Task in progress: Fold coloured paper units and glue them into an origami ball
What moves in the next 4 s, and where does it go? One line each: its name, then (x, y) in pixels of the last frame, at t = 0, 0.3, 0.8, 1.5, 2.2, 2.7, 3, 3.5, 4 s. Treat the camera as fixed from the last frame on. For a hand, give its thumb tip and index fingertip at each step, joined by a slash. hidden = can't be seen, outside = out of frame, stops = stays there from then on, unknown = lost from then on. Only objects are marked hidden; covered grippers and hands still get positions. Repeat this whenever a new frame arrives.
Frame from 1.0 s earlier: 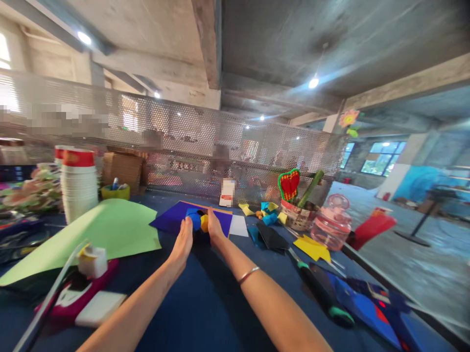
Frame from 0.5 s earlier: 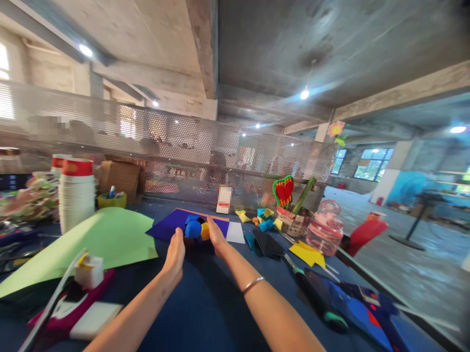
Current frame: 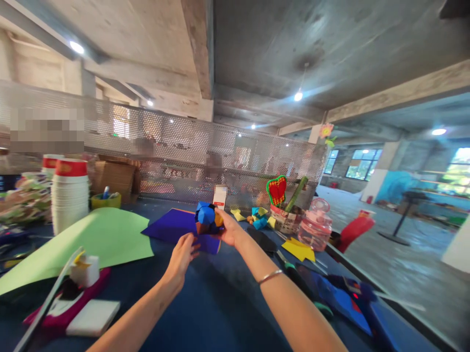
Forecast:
multicoloured origami ball: (226, 211) (235, 207) (233, 217) (237, 220) stops
left hand: (193, 235)/(197, 234) (219, 265)/(224, 267) (218, 270)/(222, 277) (220, 273)/(220, 279) (222, 278)/(223, 290) (227, 277)/(227, 287) (225, 274)/(220, 287) stops

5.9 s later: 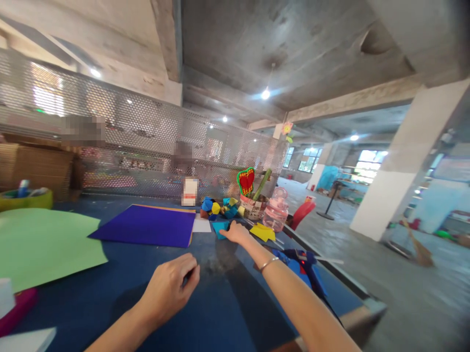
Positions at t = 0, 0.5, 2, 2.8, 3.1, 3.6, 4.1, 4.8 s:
dark purple paper sheet: (147, 226) (147, 226) (147, 226) (147, 226) (147, 224) (156, 201) (179, 193) (197, 179)
left hand: (196, 266)/(189, 281) (196, 266)/(189, 280) (195, 267)/(185, 281) (195, 272)/(185, 286) (194, 274)/(186, 288) (196, 272)/(189, 287) (181, 250)/(185, 241) (191, 258)/(189, 246)
right hand: (227, 230)/(230, 226) (230, 218)/(232, 214) (233, 235)/(235, 231) (190, 240)/(189, 235) (174, 248)/(177, 240) (186, 216)/(188, 217) (203, 208)/(203, 213) (229, 207)/(225, 213)

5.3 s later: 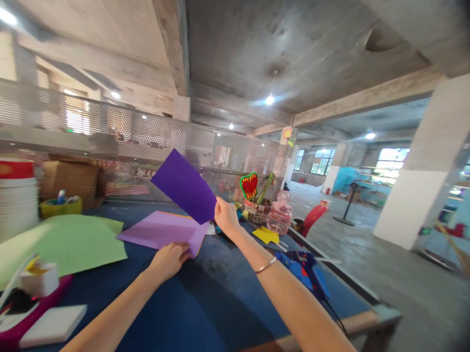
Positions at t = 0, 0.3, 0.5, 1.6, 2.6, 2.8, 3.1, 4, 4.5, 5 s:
dark purple paper sheet: (184, 187) (172, 200) (172, 218) (170, 218) (160, 189) (160, 189) (197, 213) (175, 215) (194, 214) (163, 196)
lilac paper sheet: (164, 232) (158, 232) (153, 238) (170, 234) (186, 201) (187, 201) (177, 204) (161, 221) (171, 204) (186, 173)
magenta paper sheet: hidden hidden hidden (165, 229) (165, 229) (165, 229) (163, 232) (161, 226) (167, 215) (185, 198)
left hand: (190, 252)/(192, 248) (189, 253)/(191, 255) (184, 251)/(186, 255) (160, 231)/(164, 227) (160, 232)/(158, 231) (156, 232)/(150, 231) (151, 233)/(147, 234) (158, 232)/(159, 229) (171, 235)/(167, 230) (183, 249)/(186, 239)
right hand: (218, 204)/(213, 203) (192, 225)/(185, 215) (184, 235)/(176, 228) (187, 239)/(186, 243) (207, 214)/(208, 218) (209, 215)/(206, 215) (201, 226)/(192, 227) (182, 237)/(182, 236) (192, 227)/(190, 231) (207, 211)/(205, 214)

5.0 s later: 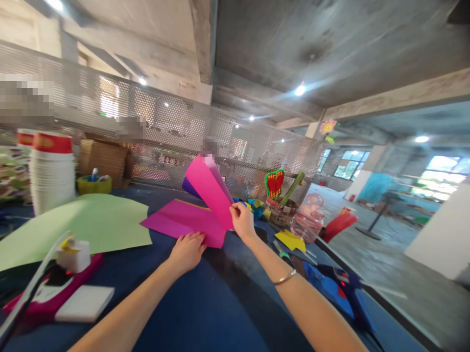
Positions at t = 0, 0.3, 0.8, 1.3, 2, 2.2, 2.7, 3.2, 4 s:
dark purple paper sheet: (189, 186) (191, 183) (191, 182) (217, 209) (196, 210) (195, 211) (201, 205) (223, 210) (195, 210)
lilac paper sheet: (210, 163) (219, 151) (216, 151) (185, 193) (159, 211) (155, 211) (181, 207) (193, 193) hidden
magenta paper sheet: (209, 191) (215, 180) (216, 182) (190, 204) (192, 222) (191, 221) (188, 212) (191, 201) (194, 223)
magenta paper sheet: (180, 222) (180, 222) (183, 220) (174, 211) (198, 225) (197, 224) (186, 217) (187, 206) (196, 226)
left hand: (204, 243)/(206, 233) (205, 244)/(206, 236) (205, 241)/(205, 240) (192, 227)/(195, 230) (195, 227)/(189, 233) (192, 226)/(192, 229) (189, 231)/(193, 226) (198, 239)/(200, 237) (195, 217)/(193, 221)
right hand: (231, 207)/(229, 210) (240, 195)/(238, 198) (239, 196)/(237, 199) (217, 223)/(215, 225) (215, 229)/(215, 234) (213, 231)/(213, 235) (205, 229)/(205, 229) (210, 220)/(210, 226) (199, 237)/(198, 243)

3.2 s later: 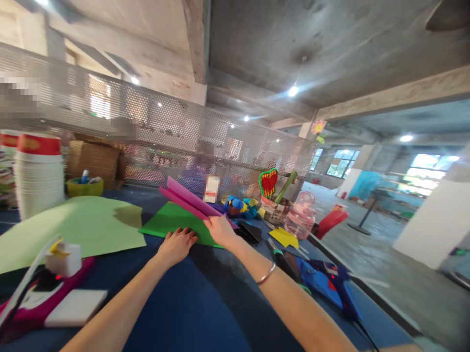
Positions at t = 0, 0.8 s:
dark purple paper sheet: (217, 209) (190, 210)
magenta paper sheet: (186, 201) (189, 223)
magenta paper sheet: (182, 206) (192, 226)
left hand: (193, 239)/(196, 237) (190, 217)/(187, 222)
right hand: (205, 220)/(206, 226) (194, 236)/(193, 243)

